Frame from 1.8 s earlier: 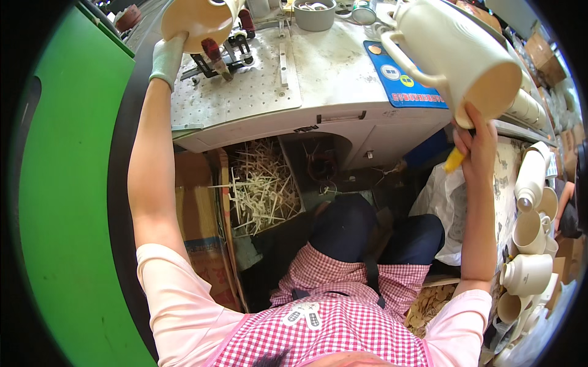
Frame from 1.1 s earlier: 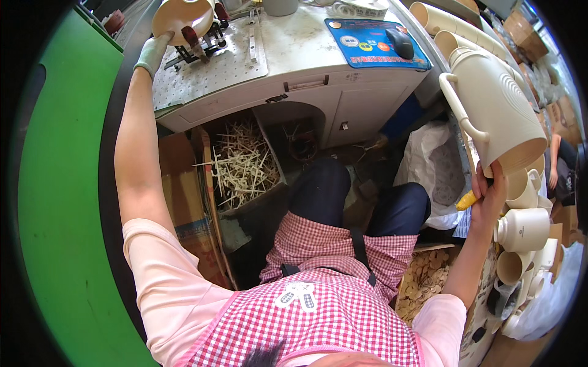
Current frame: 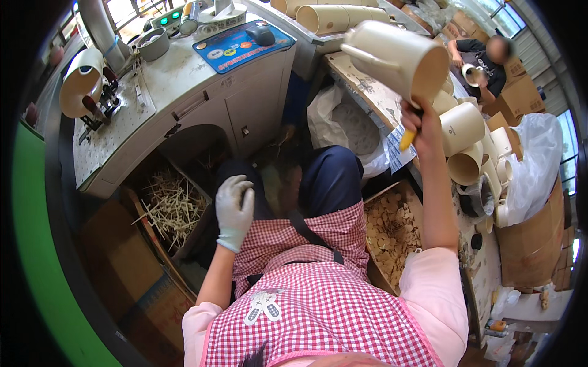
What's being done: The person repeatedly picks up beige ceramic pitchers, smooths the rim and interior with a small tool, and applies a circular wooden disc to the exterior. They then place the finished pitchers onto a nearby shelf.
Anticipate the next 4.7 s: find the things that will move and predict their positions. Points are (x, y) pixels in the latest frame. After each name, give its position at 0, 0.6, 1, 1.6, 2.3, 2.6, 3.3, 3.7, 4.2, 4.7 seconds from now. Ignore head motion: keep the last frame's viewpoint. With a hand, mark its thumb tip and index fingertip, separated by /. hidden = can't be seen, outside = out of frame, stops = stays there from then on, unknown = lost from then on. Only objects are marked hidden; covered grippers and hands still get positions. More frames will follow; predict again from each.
beige pitcher: (397, 60) (332, 15) (347, 22) (320, 26) (339, 19) (342, 19) hidden hidden (313, 30) (313, 30)
beige pitcher: hidden hidden hidden hidden outside outside outside outside (168, 247) (280, 190)
yellow-handled knife: (408, 136) (347, 42) (355, 44) hidden hidden hidden (314, 223) (288, 233) (260, 178) (315, 177)
left hand: (250, 192)/(248, 186) (263, 197)/(263, 191) (265, 200)/(265, 194) (266, 200)/(266, 194) (271, 202)/(269, 194) (271, 202)/(270, 195) (176, 349)/(181, 358) (169, 357)/outside (205, 269)/(197, 254) (284, 230)/(275, 202)
right hand: (415, 94)/(408, 97) (349, 18)/(345, 22) (359, 23)/(359, 28) (330, 16)/(342, 14) (343, 24)/(348, 23) (347, 26)/(357, 27) (316, 198)/(306, 198) (295, 218)/(284, 215) (264, 166)/(257, 156) (316, 170)/(302, 168)

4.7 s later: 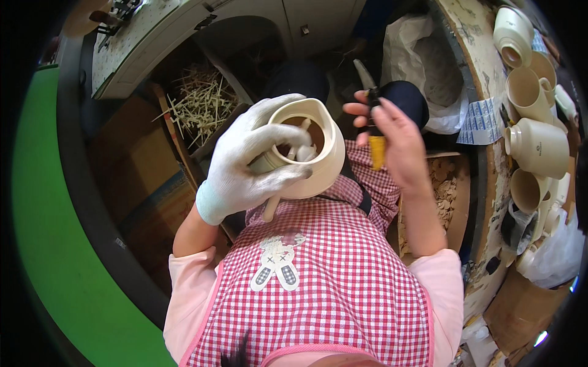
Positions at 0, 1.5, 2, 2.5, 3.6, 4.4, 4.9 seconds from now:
beige pitcher: (303, 149) (330, 238) (119, 100) (145, 84) (188, 166) (285, 154) (247, 144)
yellow-handled knife: (373, 115) (308, 187) (498, 74) (497, 83) stops
left hand: (309, 175)/(308, 136) (282, 184)/(253, 180) (83, 133)/(64, 135) (123, 104)/(113, 111) (267, 146)/(196, 93) (309, 174)/(276, 121) (292, 143)/(243, 88)
right hand: (377, 104)/(360, 94) (335, 197)/(353, 218) (492, 70)/(498, 66) (435, 98)/(435, 94) (323, 112)/(296, 79) (298, 173)/(283, 150) (320, 131)/(322, 117)

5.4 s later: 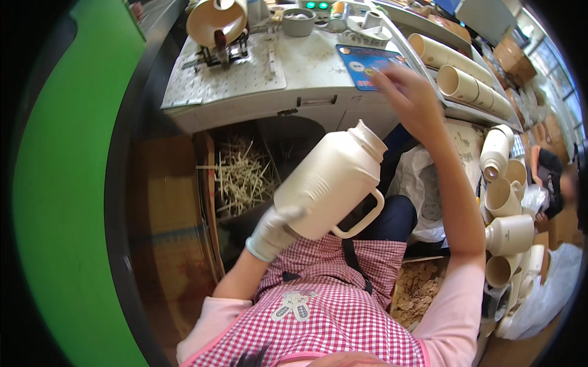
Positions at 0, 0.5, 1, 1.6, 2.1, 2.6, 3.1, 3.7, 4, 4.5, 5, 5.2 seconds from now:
beige pitcher: (218, 20) outside (421, 39) hidden hidden hidden hidden hidden hidden hidden hidden hidden
beige pitcher: (331, 182) (353, 214) (366, 225) (370, 211) (372, 208) (364, 225) (367, 206) (370, 209) (373, 209) (371, 209) stops
round wooden disc: hidden hidden hidden hidden hidden hidden hidden hidden (385, 229) (369, 233) (366, 239) (361, 238)
left hand: (302, 205)/(315, 186) (320, 237)/(336, 217) (331, 238)/(343, 225) (337, 223)/(348, 217) (340, 219)/(348, 215) (336, 233)/(340, 225) (343, 220)/(346, 210) (350, 213)/(355, 208) (360, 219)/(363, 213) (360, 229)/(360, 220) (361, 236)/(358, 224) (358, 232)/(355, 219)
right hand: (368, 78)/(370, 84) outside (453, 46)/(446, 43) (449, 50)/(447, 53) (439, 48)/(443, 54) (431, 85)/(431, 80) (420, 277)/(421, 276) (430, 263)/(430, 258) (390, 231)/(387, 222) (373, 235)/(370, 239) (376, 238)/(369, 244) (368, 235)/(372, 243)

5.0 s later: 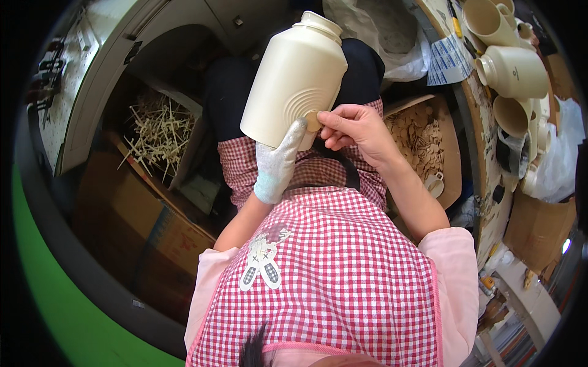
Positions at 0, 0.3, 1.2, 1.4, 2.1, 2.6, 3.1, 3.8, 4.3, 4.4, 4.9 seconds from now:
beige pitcher: (294, 83) (292, 84) (293, 68) (296, 72) (271, 86) (266, 90) (271, 90) (261, 80) (281, 61) (250, 57) hidden
yellow-handled knife: (455, 20) (455, 20) (449, 4) outside hidden hidden hidden hidden (389, 46) (365, 23) (252, 18)
round wooden disc: (312, 120) (305, 121) (282, 76) (275, 74) (280, 82) (289, 84) (281, 83) (281, 79) (257, 104) (230, 108) hidden
left hand: (301, 121)/(293, 105) (293, 118)/(285, 101) (288, 78)/(279, 63) (261, 81)/(272, 72) (262, 102)/(268, 86) (287, 103)/(289, 97) (268, 105)/(272, 88) (280, 99)/(287, 92) (243, 106)/(241, 89) (179, 112)/(192, 92) unknown
right hand: (323, 113)/(321, 123) (312, 114)/(325, 119) (446, 9)/(452, 10) outside/(445, 7) (321, 112)/(293, 82) (336, 111)/(297, 82) (322, 113)/(288, 88) (317, 106)/(291, 81) (364, 11)/outside outside outside/(234, 7)

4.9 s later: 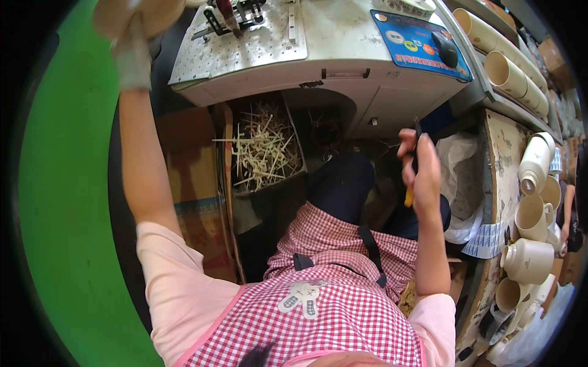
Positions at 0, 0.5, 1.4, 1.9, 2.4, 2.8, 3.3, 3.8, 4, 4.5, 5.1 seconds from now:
beige pitcher: (140, 15) (211, 5) hidden hidden hidden hidden hidden hidden hidden hidden hidden
yellow-handled knife: (414, 161) (412, 199) (406, 222) (405, 217) (409, 224) (413, 228) (401, 219) (378, 209) (374, 203) (376, 207) (369, 205)
cardboard box of plastic sticks: (265, 149) (265, 149) (272, 145) (270, 148) (256, 153) (254, 155) (232, 176) stops
left hand: (139, 17)/(134, 9) outside (273, 127)/(261, 110) (250, 137)/(233, 135) (228, 158)/(225, 155) (227, 156)/(226, 156) (242, 209)/(233, 202) (210, 195)/(208, 191) (221, 195)/(215, 191) (230, 207)/(229, 208) (255, 215)/(257, 217)
right hand: (426, 137)/(403, 134) (416, 184)/(400, 183) (411, 210)/(397, 211) (407, 206)/(394, 208) (412, 214)/(400, 214) (414, 222)/(402, 220) (400, 215)/(389, 213) (376, 213)/(368, 214) (371, 210)/(363, 210) (373, 212)/(366, 212) (366, 212)/(359, 211)

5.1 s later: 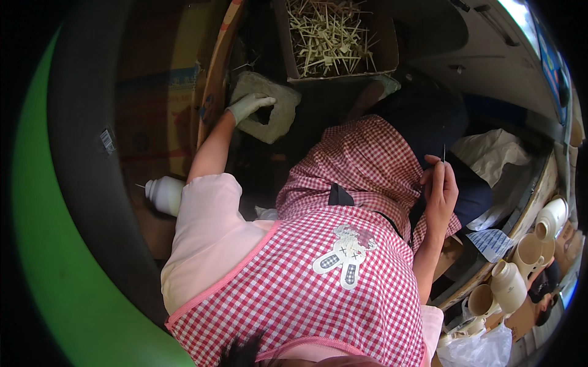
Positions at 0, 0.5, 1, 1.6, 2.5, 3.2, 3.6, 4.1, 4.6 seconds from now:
beige pitcher: (165, 195) (165, 195) (165, 195) (165, 195) (165, 195) (165, 195) (174, 186) (296, 151) (472, 230)
yellow-handled knife: (444, 158) (443, 162) (437, 161) (409, 125) (419, 141) (432, 175) (437, 183) (419, 190) (478, 204)
gray concrete block: (265, 107) (264, 104) (262, 101) (262, 94) (256, 89) (258, 77) stops
left hand: (272, 102)/(272, 105) (273, 88)/(269, 92) (284, 113)/(269, 98) (245, 80)/(237, 72) (284, 95)/(287, 88) (244, 134)/(246, 123) (153, 166)/(148, 177) (263, 175)/(228, 136) (451, 207)/(459, 180)
right hand: (440, 165)/(428, 157) (440, 168)/(429, 161) (430, 166)/(420, 161) (404, 134)/(392, 132) (413, 148)/(402, 145) (438, 156)/(424, 148) (439, 166)/(431, 153) (426, 187)/(417, 168) (475, 215)/(473, 192)

